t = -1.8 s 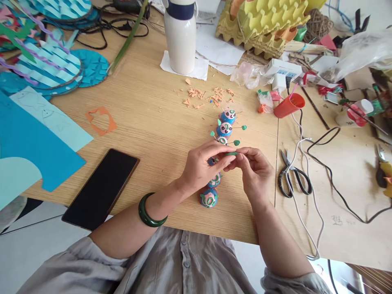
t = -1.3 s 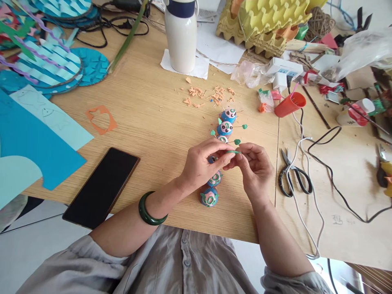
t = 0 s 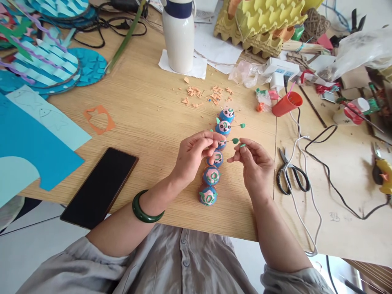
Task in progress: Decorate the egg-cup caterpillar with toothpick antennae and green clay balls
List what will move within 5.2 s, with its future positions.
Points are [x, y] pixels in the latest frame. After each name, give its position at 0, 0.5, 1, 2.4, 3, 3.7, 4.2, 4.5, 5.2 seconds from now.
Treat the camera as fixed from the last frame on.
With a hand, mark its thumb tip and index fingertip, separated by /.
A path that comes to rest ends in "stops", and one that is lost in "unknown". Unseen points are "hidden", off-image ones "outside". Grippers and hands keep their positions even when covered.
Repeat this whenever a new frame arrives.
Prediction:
blue and pink egg-cup caterpillar: [217, 151] [217, 151] [217, 151] [217, 151] [218, 150] [218, 151] [217, 151] [217, 150] [212, 142]
small green clay leaf: [243, 145] hidden hidden [227, 154] hidden hidden hidden hidden [200, 151]
left hand: [216, 138]/[222, 139] [212, 132]/[218, 130] [198, 163]/[204, 152] [219, 154]/[222, 151] [204, 158]/[208, 150] [207, 161]/[210, 147] [205, 159]/[211, 148] [203, 161]/[212, 149] [200, 155]/[206, 143]
right hand: [241, 147]/[241, 141] [245, 146]/[241, 146] [246, 147]/[241, 143] [227, 156]/[226, 150] [224, 155]/[222, 154] [222, 156]/[223, 150] [208, 163]/[204, 159] [208, 162]/[203, 157] [226, 154]/[218, 164]

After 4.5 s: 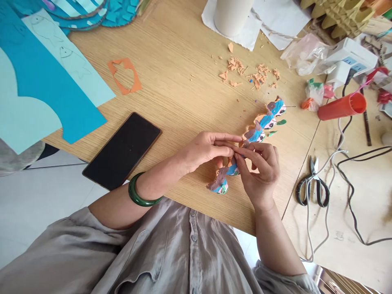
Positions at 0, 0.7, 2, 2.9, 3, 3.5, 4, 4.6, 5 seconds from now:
blue and pink egg-cup caterpillar: [248, 144] [248, 133] [253, 137] [250, 138] [250, 138] [259, 136] [257, 137] [261, 138] [261, 141]
small green clay leaf: hidden [233, 141] hidden hidden hidden [245, 154] [246, 155] [242, 155] [240, 158]
left hand: [233, 153]/[245, 141] [234, 146]/[242, 134] [249, 152]/[243, 151] [250, 160]/[241, 157] [249, 160]/[241, 157] [248, 146]/[246, 153] [248, 155]/[245, 155] [249, 159]/[242, 162] [242, 164]/[242, 158]
right hand: [237, 154]/[235, 149] [264, 153]/[248, 160] [252, 154]/[245, 145] [249, 155]/[244, 147] [250, 154]/[244, 147] [261, 155]/[250, 147] [260, 154]/[248, 149] [253, 158]/[253, 142] [251, 162]/[257, 142]

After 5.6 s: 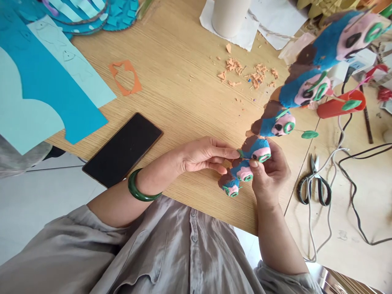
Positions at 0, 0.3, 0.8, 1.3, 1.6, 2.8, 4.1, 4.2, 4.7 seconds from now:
blue and pink egg-cup caterpillar: [262, 138] [260, 139] [269, 135] [262, 138] [273, 133] [267, 133] [271, 132] stops
small green clay leaf: [240, 153] [238, 154] [244, 151] [240, 154] [248, 152] [245, 150] [250, 153] stops
green clay lump: hidden hidden hidden hidden hidden hidden hidden [219, 158] [224, 149]
left hand: [245, 156]/[241, 160] [242, 161]/[238, 157] [245, 162]/[246, 159] [244, 160]/[239, 159] [244, 153]/[243, 160] [249, 156]/[243, 164] [244, 162]/[247, 168] [242, 157]/[246, 165] [249, 159]/[246, 171]
right hand: [250, 160]/[259, 139] [246, 162]/[261, 138] [254, 157]/[263, 137] [252, 159]/[260, 139] [263, 154]/[260, 139] [257, 155]/[259, 138] [264, 154]/[258, 142] [267, 154]/[259, 142] [264, 155]/[258, 142]

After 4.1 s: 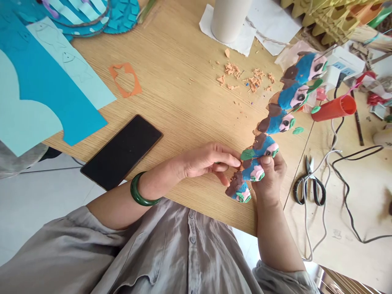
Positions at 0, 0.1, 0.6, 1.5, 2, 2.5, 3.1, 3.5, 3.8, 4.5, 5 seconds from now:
blue and pink egg-cup caterpillar: [268, 135] [268, 134] [268, 136] [269, 133] [242, 139] stops
small green clay leaf: [247, 154] [249, 154] [247, 155] [248, 149] [228, 154] hidden hidden hidden hidden hidden hidden
small green clay leaf: hidden hidden hidden hidden hidden hidden [245, 158] [246, 158] [247, 156] [251, 151] [250, 155]
green clay lump: hidden [218, 160] [222, 150] [230, 135] [227, 135] hidden hidden hidden hidden [225, 144] hidden
left hand: [242, 164]/[245, 169] [241, 159]/[244, 166] [247, 161]/[244, 172] [229, 139]/[237, 130] [230, 132]/[232, 132] [239, 135]/[238, 138] [250, 154]/[239, 161] [251, 154]/[239, 159] [254, 158]/[241, 161] [244, 145]/[247, 143] [250, 155]/[249, 160]
right hand: [262, 156]/[256, 144] [264, 156]/[257, 145] [261, 157]/[255, 144] [258, 149]/[259, 139] [235, 152]/[238, 144] [258, 150]/[256, 148] [240, 160]/[244, 158] [239, 161]/[244, 156] [240, 160]/[242, 159] [251, 156]/[248, 152] [245, 157]/[249, 152]

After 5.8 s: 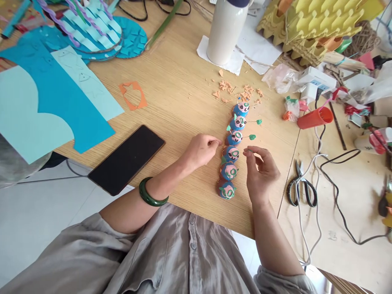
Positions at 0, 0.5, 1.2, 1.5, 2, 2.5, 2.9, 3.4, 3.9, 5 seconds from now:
blue and pink egg-cup caterpillar: [233, 146] [233, 146] [237, 147] [239, 145] [246, 147] [243, 145] [242, 143] [250, 152] [253, 153] [254, 156]
small green clay leaf: hidden hidden hidden hidden hidden hidden [231, 163] [232, 171] [238, 173] [238, 174]
left hand: [219, 143]/[223, 148] [219, 148]/[222, 155] [235, 148]/[231, 156] [237, 147]/[231, 153] [247, 152]/[238, 163] [242, 148]/[236, 161] [241, 144]/[230, 157] [242, 148]/[226, 161] [245, 152]/[240, 163] [241, 152]/[237, 160]
right hand: [248, 152]/[247, 149] [248, 153]/[245, 151] [249, 153]/[246, 152] [253, 154]/[253, 149] [245, 155]/[244, 151] [244, 158]/[241, 146] [266, 153]/[257, 153] [255, 154]/[246, 158] [258, 154]/[248, 161] [258, 154]/[249, 160]

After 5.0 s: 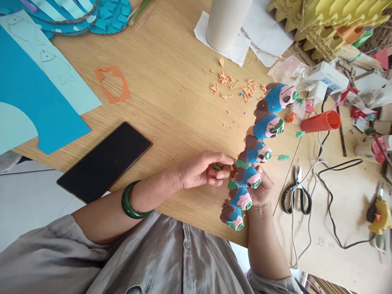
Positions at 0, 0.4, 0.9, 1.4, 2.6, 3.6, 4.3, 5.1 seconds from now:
blue and pink egg-cup caterpillar: [252, 167] [252, 166] [247, 162] [253, 165] [239, 176] [252, 168] [249, 172] [239, 174]
small green clay leaf: [233, 185] [232, 184] [232, 176] [231, 180] hidden [233, 183] [230, 184] hidden
left hand: [237, 163]/[233, 171] [239, 165]/[231, 174] [232, 163]/[233, 171] [240, 161]/[227, 172] [241, 174]/[224, 172] [242, 170]/[233, 174] [244, 169]/[228, 175] [242, 175]/[234, 172]
right hand: [257, 165]/[246, 168] [257, 164]/[246, 167] [256, 163]/[249, 157] [259, 166]/[252, 171] [244, 177]/[239, 166] [254, 167]/[248, 163] [251, 169]/[247, 167] [244, 174]/[238, 166]

